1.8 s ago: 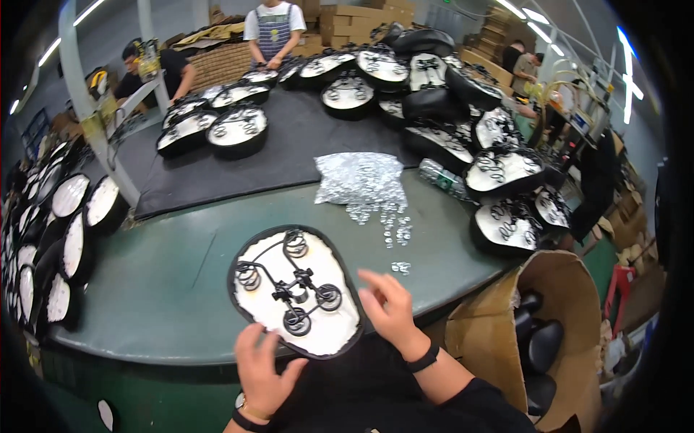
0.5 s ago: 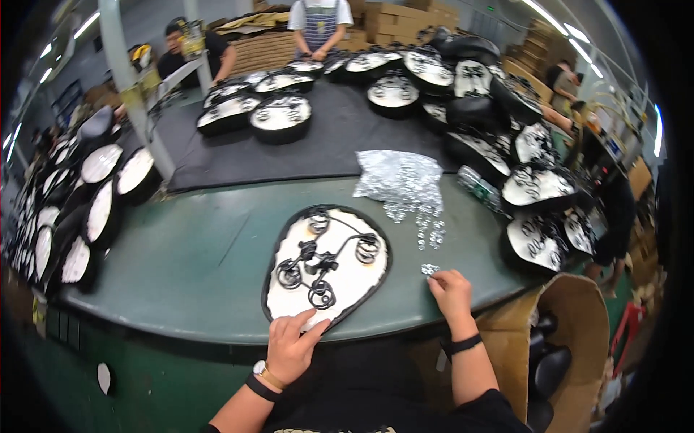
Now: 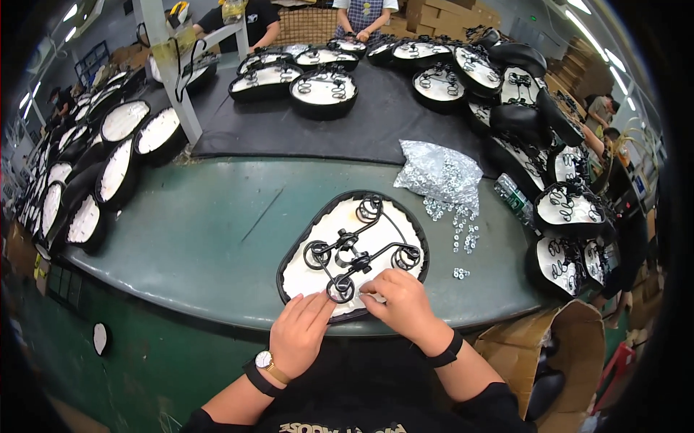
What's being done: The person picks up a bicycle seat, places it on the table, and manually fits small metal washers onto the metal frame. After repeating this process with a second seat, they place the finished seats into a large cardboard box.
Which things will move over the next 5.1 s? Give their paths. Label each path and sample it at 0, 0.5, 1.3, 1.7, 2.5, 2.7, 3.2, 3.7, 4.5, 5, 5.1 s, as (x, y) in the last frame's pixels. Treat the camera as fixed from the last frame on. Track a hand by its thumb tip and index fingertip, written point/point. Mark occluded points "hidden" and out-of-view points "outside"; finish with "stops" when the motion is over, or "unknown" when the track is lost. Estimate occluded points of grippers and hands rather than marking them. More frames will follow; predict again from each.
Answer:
black bicycle seat with white underside and springs: (352, 254) (351, 254) (349, 254) (351, 256) (351, 254) (355, 253) (383, 265) (566, 364) hidden hidden hidden
left hand: (325, 323)/(333, 300) (332, 321)/(338, 292) (337, 317)/(345, 287) (342, 320)/(342, 288) (338, 322)/(329, 288) (328, 321)/(321, 299) (330, 349)/(336, 338) (330, 325)/(338, 316) (325, 257)/(325, 245) (264, 113)/(258, 92) (266, 108)/(263, 87)
right hand: (365, 296)/(366, 289) (359, 288)/(359, 283) (358, 314)/(358, 290) (351, 324)/(356, 294) (375, 302)/(378, 299) (394, 303)/(389, 309) (406, 310)/(390, 302) (562, 368)/(556, 360) (400, 134)/(400, 133) (350, 108)/(367, 121) (344, 108)/(356, 121)

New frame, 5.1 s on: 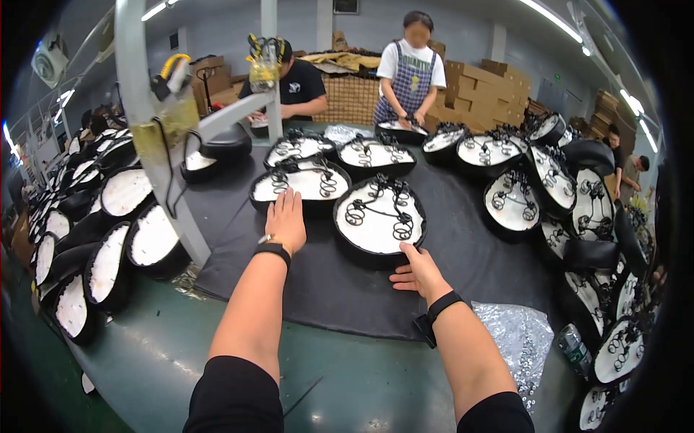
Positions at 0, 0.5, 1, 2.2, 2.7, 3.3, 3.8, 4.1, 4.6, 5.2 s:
black bicycle seat with white underside and springs: (380, 219) (399, 266) outside outside outside outside outside outside outside outside
black bicycle seat with white underside and springs: (300, 185) (279, 246) (243, 420) stops
left hand: (299, 224)/(297, 194) (292, 269)/(294, 267) outside outside outside outside outside outside stops
right hand: (403, 243)/(413, 252) (426, 301)/(420, 304) outside outside outside outside outside outside outside outside

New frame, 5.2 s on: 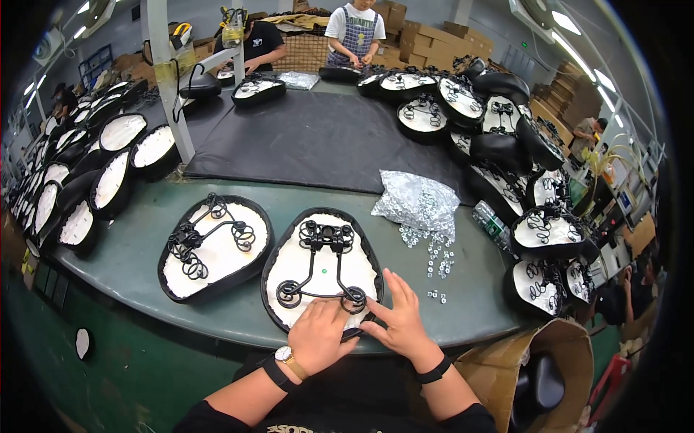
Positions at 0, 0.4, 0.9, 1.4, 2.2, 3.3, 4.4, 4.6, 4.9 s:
black bicycle seat with white underside and springs: (322, 274) (323, 273) (322, 273) (324, 273) (322, 273) (326, 273) (344, 274) stops
small metal washer: hidden hidden hidden hidden hidden hidden (340, 341) (325, 338) (331, 314)
left hand: (353, 339)/(353, 300) (353, 337)/(354, 304) (351, 338)/(353, 303) (354, 337)/(354, 302) (351, 339)/(350, 305) (349, 337)/(346, 307) (338, 350)/(336, 342) (317, 343)/(315, 336) (306, 315)/(305, 309)
right hand: (361, 324)/(366, 302) (355, 330)/(359, 305) (357, 329)/(359, 304) (354, 328)/(358, 304) (359, 324)/(359, 304) (410, 304)/(411, 291) (343, 339)/(342, 343) (331, 338)/(329, 341) (336, 319)/(338, 318)

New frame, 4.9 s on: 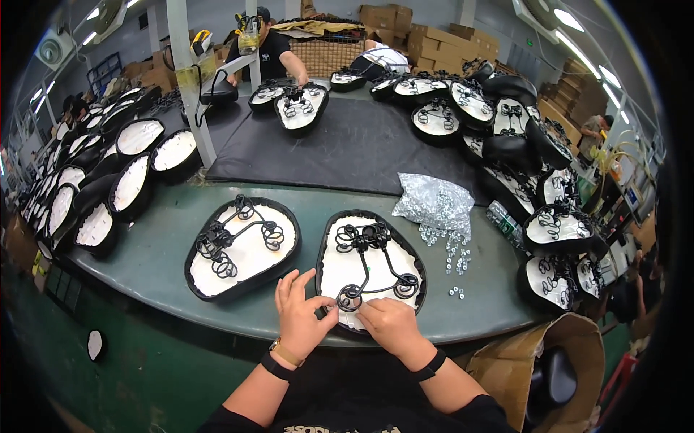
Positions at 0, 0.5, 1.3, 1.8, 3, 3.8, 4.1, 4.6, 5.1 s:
small metal washer: hidden hidden hidden hidden hidden hidden (455, 292) (410, 313) (408, 298)
left hand: (333, 311)/(332, 305) (340, 306)/(340, 295) (337, 320)/(337, 304) (339, 320)/(339, 301) (351, 332)/(348, 322) (352, 348)/(362, 334) (332, 352)/(336, 338) (387, 349)/(393, 320) (392, 346)/(392, 295)
right hand: (362, 314)/(364, 313) (364, 310)/(363, 311) (358, 317)/(359, 314) (357, 317)/(358, 315) (408, 332)/(407, 333) (448, 284)/(450, 274) (454, 294)/(455, 291) (410, 317)/(414, 311) (405, 305)/(408, 296)

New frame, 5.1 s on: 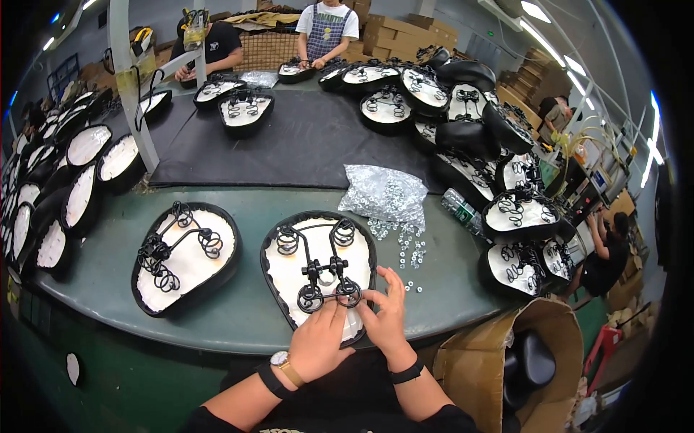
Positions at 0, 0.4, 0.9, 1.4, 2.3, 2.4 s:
left hand: (349, 349)/(342, 297) (354, 349)/(348, 299) (358, 342)/(344, 298) (358, 341)/(346, 295) (323, 343)/(320, 298) (323, 342)/(320, 297)
right hand: (358, 305)/(359, 296) (351, 299)/(352, 291) (346, 299)/(349, 291) (355, 313)/(357, 297) (327, 332)/(332, 299) (327, 331)/(331, 298)

